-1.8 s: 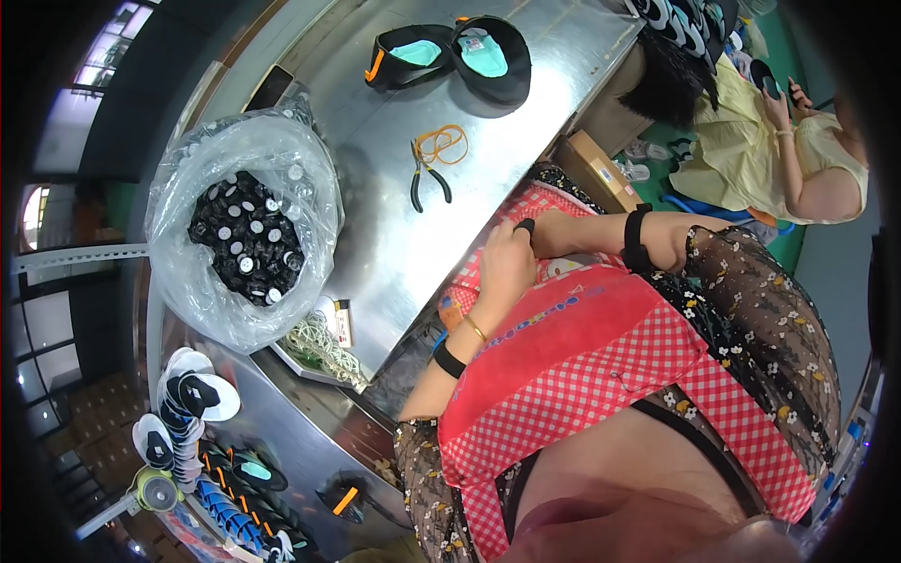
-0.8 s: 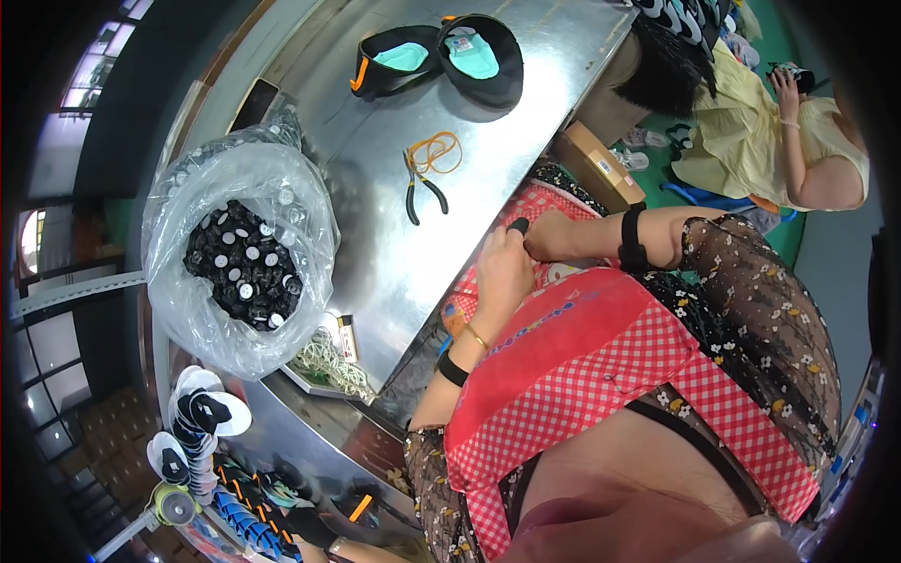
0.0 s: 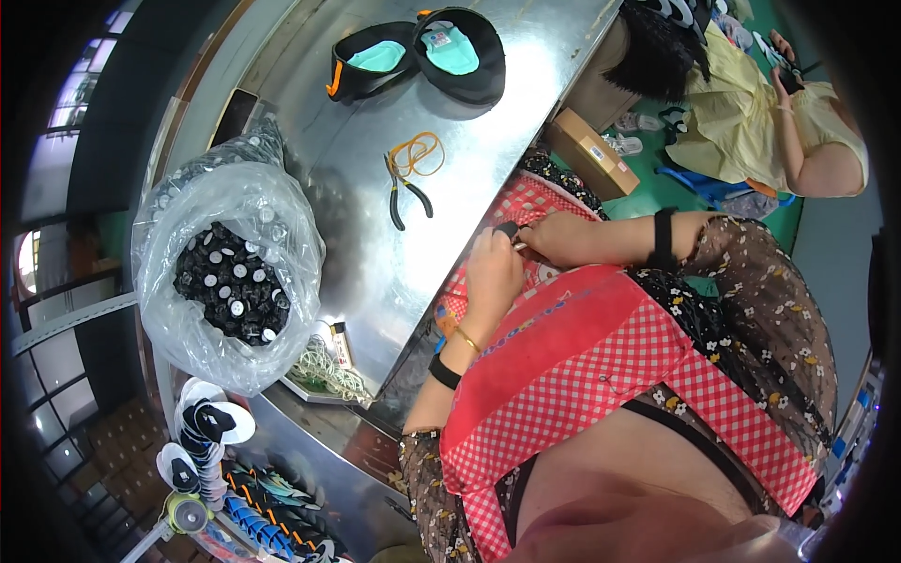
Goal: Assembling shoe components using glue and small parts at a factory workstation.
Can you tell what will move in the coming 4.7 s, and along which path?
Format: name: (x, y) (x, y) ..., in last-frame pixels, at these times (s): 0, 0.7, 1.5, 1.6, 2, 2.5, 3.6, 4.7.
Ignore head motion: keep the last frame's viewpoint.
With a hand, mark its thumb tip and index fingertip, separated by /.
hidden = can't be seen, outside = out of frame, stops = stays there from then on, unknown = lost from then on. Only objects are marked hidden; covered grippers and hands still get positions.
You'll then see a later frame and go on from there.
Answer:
white lighter: hidden (449, 179) (439, 193) (442, 197) (446, 211) (455, 173) (415, 176) (407, 206)
black-handled pliers: (401, 189) (401, 189) (401, 189) (401, 189) (401, 189) (399, 185) (406, 196) (391, 218)
left hand: (506, 245)/(502, 238) (414, 201)/(405, 178) (400, 206)/(405, 202) (406, 208)/(407, 204) (414, 217)/(412, 216) (399, 202)/(377, 196) (419, 218)/(403, 201) (387, 222)/(391, 190)
right hand: (542, 251)/(538, 239) (460, 181)/(463, 192) (438, 170)/(437, 215) (440, 175)/(439, 221) (445, 194)/(451, 238) (454, 159)/(451, 190) (429, 198)/(450, 192) (409, 232)/(417, 198)

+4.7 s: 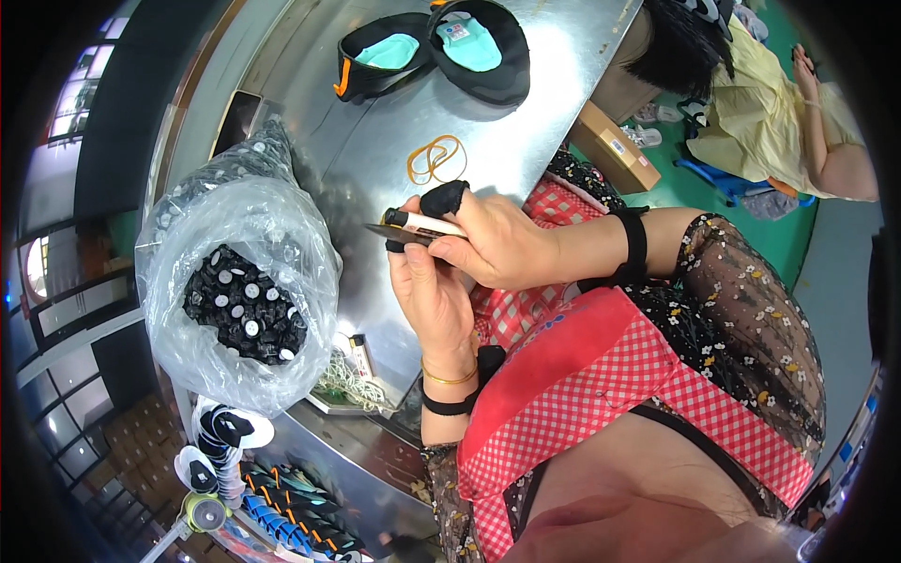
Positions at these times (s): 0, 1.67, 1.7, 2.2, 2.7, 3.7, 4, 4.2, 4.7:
white lighter: (428, 224) (399, 250) (399, 252) (399, 258) (400, 260) (429, 241) (390, 248) (394, 222) (412, 190)
black-handled pliers: (411, 236) (389, 268) (388, 269) (388, 273) (392, 278) (416, 260) (384, 269) (390, 246) (398, 219)
orange rubber bands: (436, 159) (423, 174) (422, 175) (423, 179) (423, 186) (415, 204) (407, 193) (389, 190) (416, 173)
left hand: (407, 243)/(409, 206) (381, 273)/(379, 245) (378, 273)/(376, 245) (377, 278)/(375, 250) (381, 280)/(379, 252) (398, 254)/(405, 217) (364, 261)/(369, 224) (368, 238)/(370, 207) (402, 219)/(394, 196)
right hand: (430, 252)/(438, 213) (423, 153)/(424, 142) (422, 154)/(423, 142) (418, 152)/(422, 142) (414, 169)/(413, 157) (409, 177)/(410, 164) (429, 152)/(432, 158) (424, 164)/(410, 185) (406, 201)/(440, 183)

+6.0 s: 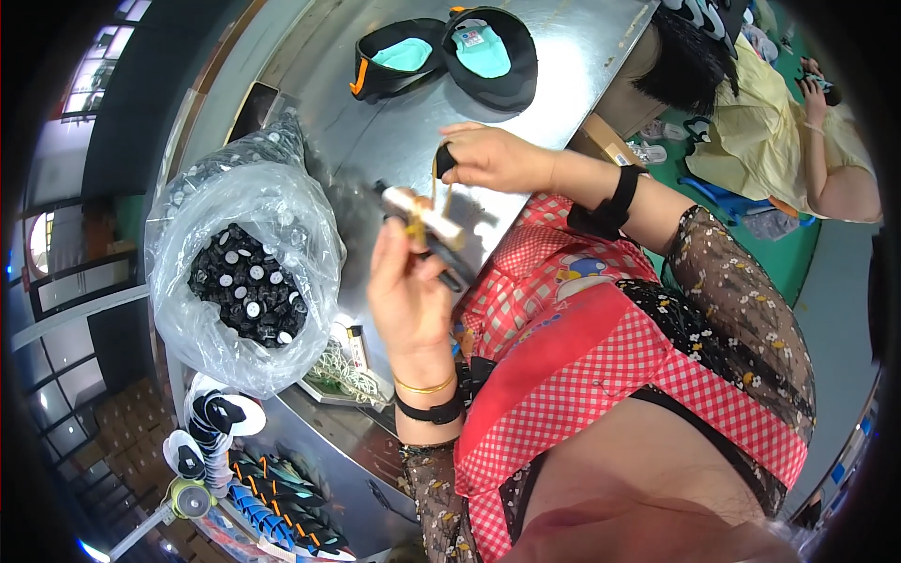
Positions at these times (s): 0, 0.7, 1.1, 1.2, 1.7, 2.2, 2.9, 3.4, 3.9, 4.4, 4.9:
white lighter: (422, 214) (372, 186) (372, 180) (372, 172) (402, 179) (400, 208) (372, 157) (388, 163) (385, 189) (440, 213) (453, 216)
black-handled pliers: (422, 236) (369, 208) (379, 199) (383, 182) (396, 198) (399, 225) (368, 174) (381, 195) (395, 195) (432, 225) (456, 237)
orange rubber bands: (429, 204) (378, 186) (409, 161) (386, 164) (399, 187) (419, 191) (380, 163) (400, 157) (391, 199) (450, 222) (468, 218)
left hand: (376, 226)/(390, 199) (344, 207)/(355, 195) (389, 179)/(371, 175) (397, 177)/(381, 172) (370, 184)/(376, 183) (367, 200)/(383, 183) (354, 171)/(358, 173) (398, 175)/(371, 166) (409, 191)/(389, 190) (430, 211)/(429, 201) (427, 210)/(434, 195)
right hand: (452, 188)/(450, 180) (462, 113)/(412, 155) (425, 146)/(429, 165) (411, 186)/(432, 191) (468, 225)/(431, 215) (480, 119)/(431, 102) (475, 117)/(426, 111) (459, 118)/(415, 110) (454, 136)/(415, 136) (441, 129)/(437, 112) (448, 238)/(444, 195)

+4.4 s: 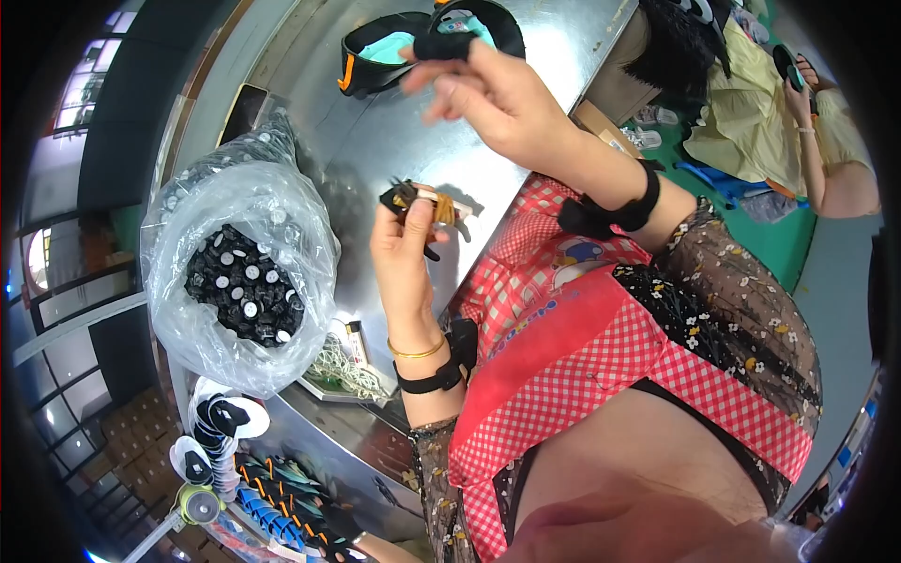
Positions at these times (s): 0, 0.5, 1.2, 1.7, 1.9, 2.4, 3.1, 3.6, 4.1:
white lighter: (434, 201) (447, 204) (437, 201) (461, 165) (535, 33) (496, 120) (446, 214) (414, 168) (457, 212)
black-handled pliers: (427, 214) (451, 225) (446, 216) (452, 175) (532, 41) (491, 130) (443, 225) (415, 182) (437, 216)
orange rubber bands: (445, 210) (462, 205) (446, 205) (469, 172) (543, 43) (508, 123) (437, 222) (433, 178) (445, 210)
black shoe upper with teal insole: (479, 28) (479, 28) (479, 28) (479, 28) (479, 42) (451, 205) (391, 207) (388, 227) (399, 200)
left hand: (424, 199)/(422, 189) (420, 198)/(427, 183) (416, 198)/(422, 182) (398, 201)/(377, 177) (379, 224)/(359, 200) (452, 230)/(437, 199) (270, 267)/(264, 274) (226, 273)/(223, 276) (362, 249)/(347, 227)
right hand: (431, 115)/(427, 99) (442, 226)/(438, 182) (438, 231)/(468, 207) (439, 196)/(450, 182) (507, 51)/(531, 51) (487, 145)/(492, 149) (446, 212)/(438, 205) (394, 212)/(388, 199) (430, 225)/(421, 212)

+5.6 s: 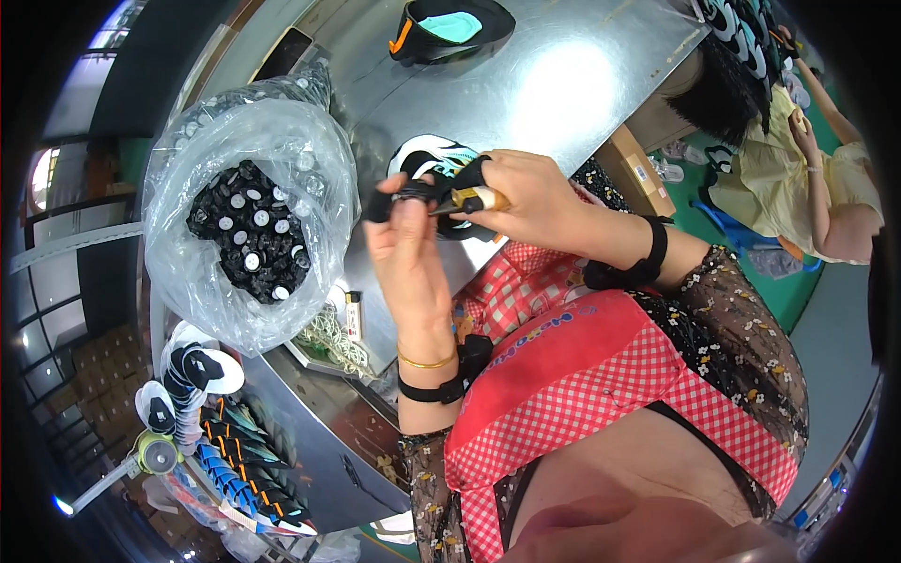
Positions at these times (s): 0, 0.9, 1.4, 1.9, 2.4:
white lighter: (484, 200) (535, 185) (535, 131) (538, 185) (534, 199)
black-handled pliers: (462, 204) (521, 187) (524, 134) (520, 177) (511, 196)
orange rubber bands: (481, 198) (527, 183) (551, 141) (528, 177) (521, 195)
black shoe upper with teal insole: (439, 177) (479, 163) (494, 173) (489, 167) (489, 166)
round black lace dial: (415, 193) (478, 164) (473, 165) (459, 166) (465, 165)
left hand: (414, 202)/(389, 174) (480, 170)/(452, 141) (473, 172)/(447, 143) (458, 170)/(442, 139) (466, 168)/(446, 137)
right hand: (474, 212)/(491, 193) (534, 179)/(537, 172) (506, 145)/(513, 140) (514, 178)/(528, 163) (526, 189)/(542, 179)

